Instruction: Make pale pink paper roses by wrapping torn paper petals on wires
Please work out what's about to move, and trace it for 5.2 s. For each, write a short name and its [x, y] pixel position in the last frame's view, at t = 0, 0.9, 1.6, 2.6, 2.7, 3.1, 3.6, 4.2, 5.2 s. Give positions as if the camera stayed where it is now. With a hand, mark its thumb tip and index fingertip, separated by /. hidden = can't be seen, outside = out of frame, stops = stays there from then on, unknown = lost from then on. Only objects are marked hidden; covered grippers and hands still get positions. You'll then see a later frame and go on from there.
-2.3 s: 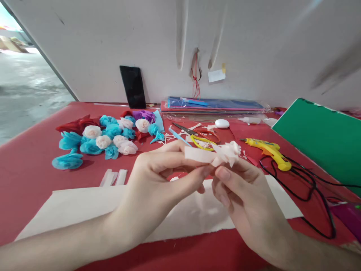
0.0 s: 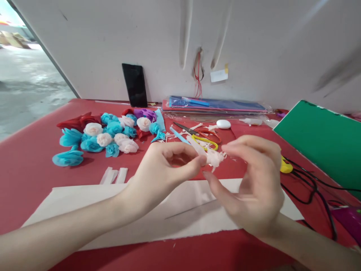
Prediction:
left hand: [205, 159]/[208, 173] [207, 159]/[213, 166] [209, 155]/[213, 162] [209, 159]/[206, 167] [209, 159]/[206, 167] [207, 157]/[204, 166] [209, 161]/[208, 166] [206, 159]/[209, 166] [213, 161]/[214, 162]
right hand: [211, 164]/[218, 153] [209, 162]/[206, 150] [225, 155]/[210, 156] [212, 161]/[210, 163] [211, 162]/[211, 163] [214, 161]/[208, 162] [216, 156]/[212, 158] [210, 158]/[211, 157] [217, 157]/[212, 156]

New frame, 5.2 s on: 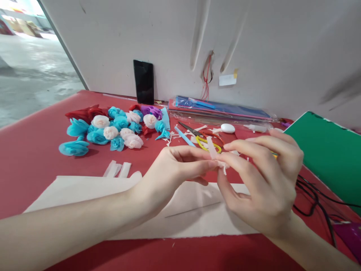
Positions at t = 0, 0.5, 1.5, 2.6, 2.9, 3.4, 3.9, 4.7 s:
pale pink paper rose in progress: [222, 164] [224, 166] [229, 169] [226, 165] [222, 164] [221, 165] [222, 167] [227, 177]
left hand: [221, 164]/[223, 164] [221, 162]/[219, 168] [221, 167]/[221, 169] [218, 166]/[223, 171] [217, 162]/[219, 170] [217, 164]/[215, 169] [216, 164]/[214, 168] [217, 178]/[224, 181]
right hand: [224, 160]/[220, 159] [225, 163]/[220, 163] [227, 171]/[220, 165] [218, 165]/[219, 153] [215, 169]/[217, 151] [211, 178]/[216, 150] [218, 176]/[221, 149] [230, 183]/[223, 155]

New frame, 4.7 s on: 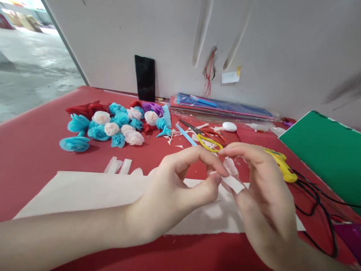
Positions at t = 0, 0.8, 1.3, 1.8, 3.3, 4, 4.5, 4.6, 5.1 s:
pale pink paper rose in progress: [231, 175] [227, 172] [229, 187] [236, 181] [232, 168] [233, 165] [237, 176] [237, 177] [243, 178]
left hand: [220, 176]/[227, 179] [216, 163]/[221, 167] [215, 180]/[223, 178] [225, 173]/[237, 176] [226, 169]/[228, 173] [225, 166]/[225, 174] [223, 173]/[225, 177] [227, 172]/[230, 176] [234, 172]/[238, 181]
right hand: [234, 181]/[228, 152] [232, 172]/[225, 167] [227, 172]/[220, 182] [236, 171]/[232, 178] [236, 171]/[237, 177] [226, 175]/[234, 165] [232, 171]/[237, 179] [234, 171]/[236, 178] [238, 174]/[238, 175]

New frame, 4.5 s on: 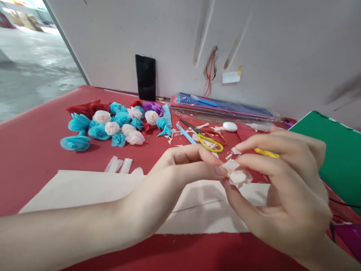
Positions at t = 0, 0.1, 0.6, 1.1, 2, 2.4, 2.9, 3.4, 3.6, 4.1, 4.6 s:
pale pink paper rose in progress: [237, 175] [238, 177] [244, 178] [244, 173] [239, 168] [240, 160] [237, 164] [230, 176] [231, 177] [224, 169] [223, 166]
left hand: [224, 173]/[226, 176] [228, 172]/[231, 175] [234, 172]/[239, 181] [234, 171]/[240, 182] [231, 165]/[239, 171] [233, 168]/[239, 172] [228, 165]/[228, 174] [220, 180]/[222, 189] [218, 178]/[220, 185] [219, 165]/[224, 171] [225, 158]/[234, 174]
right hand: [232, 171]/[238, 179] [235, 170]/[237, 177] [238, 174]/[238, 175] [234, 171]/[238, 175] [233, 167]/[234, 168] [228, 163]/[230, 170] [223, 173]/[230, 158] [238, 164]/[238, 176] [240, 164]/[242, 177] [232, 163]/[228, 171] [226, 161]/[227, 172]

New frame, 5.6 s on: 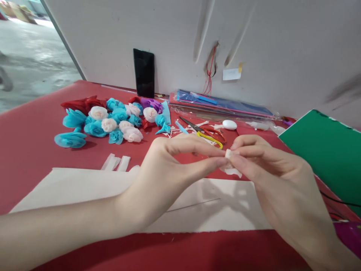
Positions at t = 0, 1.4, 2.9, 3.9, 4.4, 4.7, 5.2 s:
pale pink paper rose in progress: [231, 163] [229, 161] [221, 162] [219, 161] [211, 168] [212, 175] [215, 180]
yellow hot glue gun: [256, 147] [256, 147] [256, 147] [271, 157] [274, 158] [272, 157] [285, 151]
left hand: [228, 163]/[233, 169] [222, 162]/[232, 169] [222, 158]/[223, 169] [218, 155]/[219, 166] [212, 162]/[208, 169] [213, 170]/[208, 179] [216, 175]/[212, 182]
right hand: [230, 157]/[233, 166] [228, 163]/[229, 162] [235, 155]/[231, 161] [276, 135]/[271, 131] [273, 161]/[276, 156] [271, 162]/[272, 158] [275, 166]/[274, 163]

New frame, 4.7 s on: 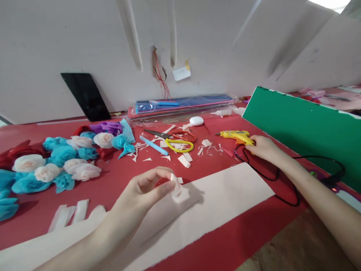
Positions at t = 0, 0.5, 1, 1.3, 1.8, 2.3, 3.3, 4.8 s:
pale pink paper rose in progress: [177, 185] [180, 189] [176, 191] [183, 190] [186, 191] [186, 188] [183, 185] [178, 185]
yellow hot glue gun: [240, 138] [240, 133] [238, 152] [218, 141] [186, 147] [187, 146] [204, 135] [237, 150]
left hand: [177, 179]/[173, 191] [181, 183]/[177, 193] [180, 184]/[177, 189] [187, 184]/[183, 188] [189, 183]/[185, 186] [185, 183]/[186, 186] [183, 181]/[183, 189] [180, 180]/[179, 184]
right hand: [240, 142]/[241, 138] [237, 149]/[236, 146] [223, 173]/[235, 165] [209, 174]/[220, 163] [185, 186]/[186, 163] [182, 184]/[186, 162] [201, 159]/[208, 154] [227, 165]/[241, 167]

